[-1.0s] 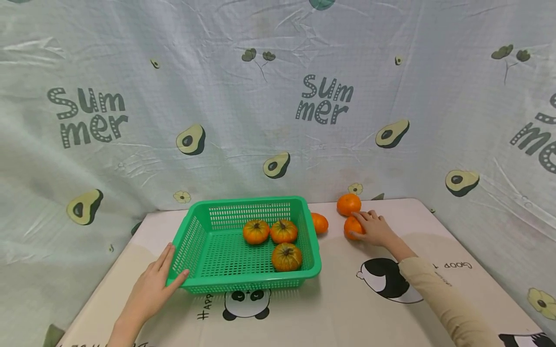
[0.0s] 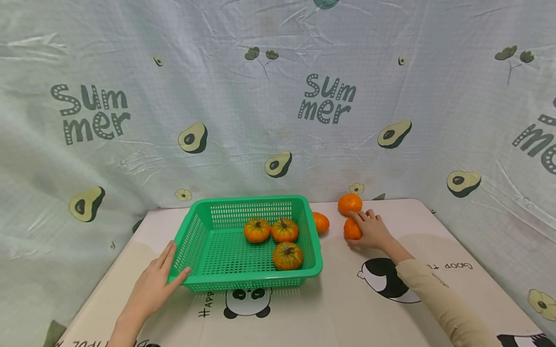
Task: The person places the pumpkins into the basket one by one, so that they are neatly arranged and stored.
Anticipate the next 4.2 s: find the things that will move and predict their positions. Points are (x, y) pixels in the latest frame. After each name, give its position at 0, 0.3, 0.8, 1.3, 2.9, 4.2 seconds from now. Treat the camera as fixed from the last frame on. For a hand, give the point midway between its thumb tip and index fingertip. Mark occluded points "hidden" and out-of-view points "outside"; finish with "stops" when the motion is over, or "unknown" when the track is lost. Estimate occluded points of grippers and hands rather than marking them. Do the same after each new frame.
small orange pumpkin: (354, 229) (355, 227) (356, 227) (362, 230) (354, 228) (312, 220)
right hand: (345, 227) (347, 226) (345, 227) (352, 229) (346, 229) (303, 218)

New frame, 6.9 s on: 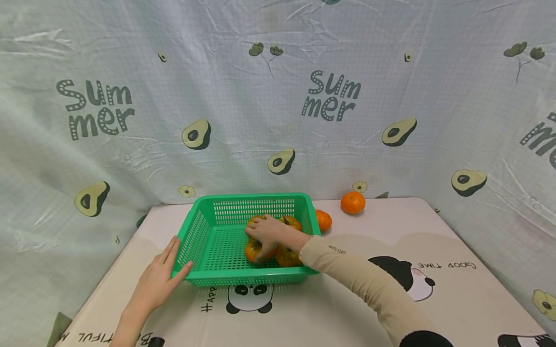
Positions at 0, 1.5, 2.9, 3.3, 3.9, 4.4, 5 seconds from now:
right hand: (247, 248) (292, 206) (346, 196) (342, 200) (342, 203) (342, 207) (347, 206)

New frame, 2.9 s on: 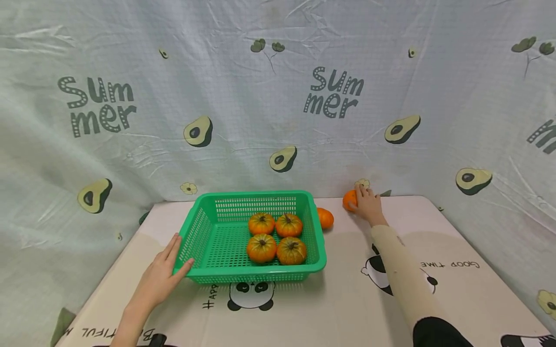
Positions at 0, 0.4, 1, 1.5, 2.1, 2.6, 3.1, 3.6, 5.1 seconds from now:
small orange pumpkin: (352, 201) (352, 201) (353, 202) (355, 206) (357, 208) (358, 208) (351, 207) (345, 208) (267, 205)
right hand: (348, 194) (344, 198) (344, 201) (344, 205) (349, 204) (351, 205) (344, 204) (340, 205) (258, 202)

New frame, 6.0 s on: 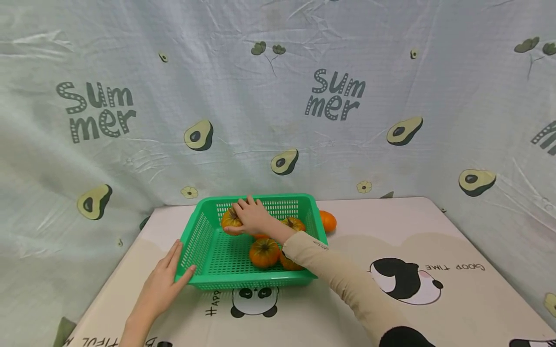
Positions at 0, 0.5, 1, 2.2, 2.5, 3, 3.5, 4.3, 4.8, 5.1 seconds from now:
right hand: (226, 218) (225, 221) (226, 224) (261, 203) (283, 204) (310, 207) (322, 208) (323, 218) (321, 221) (321, 223)

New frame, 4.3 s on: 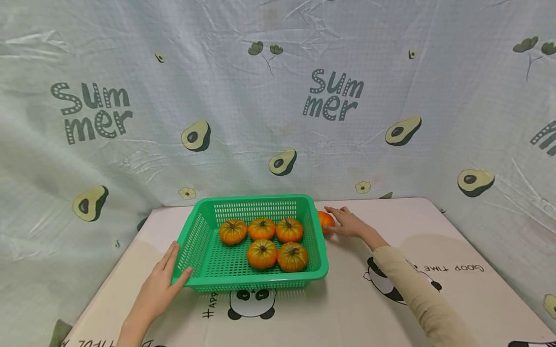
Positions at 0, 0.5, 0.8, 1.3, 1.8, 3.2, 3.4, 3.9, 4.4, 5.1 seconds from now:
small orange pumpkin: (325, 222) (327, 222) (327, 223) (339, 224) (342, 228) (342, 229) (342, 230) (342, 227) (341, 222) (331, 213)
right hand: (321, 219) (319, 222) (319, 224) (331, 225) (333, 226) (331, 229) (331, 228) (332, 226) (330, 220) (320, 210)

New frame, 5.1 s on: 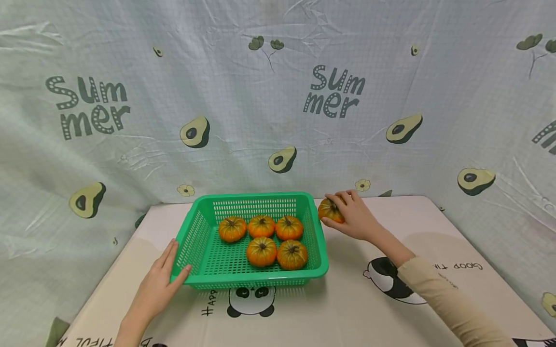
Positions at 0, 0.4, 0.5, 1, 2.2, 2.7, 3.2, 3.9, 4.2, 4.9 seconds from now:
small orange pumpkin: (331, 211) (313, 213) (307, 214) (271, 221) (226, 246) (228, 248) (229, 254) stops
right hand: (320, 208) (301, 212) (295, 213) (259, 220) (214, 247) (216, 248) (221, 252) (235, 238) (260, 233) unknown

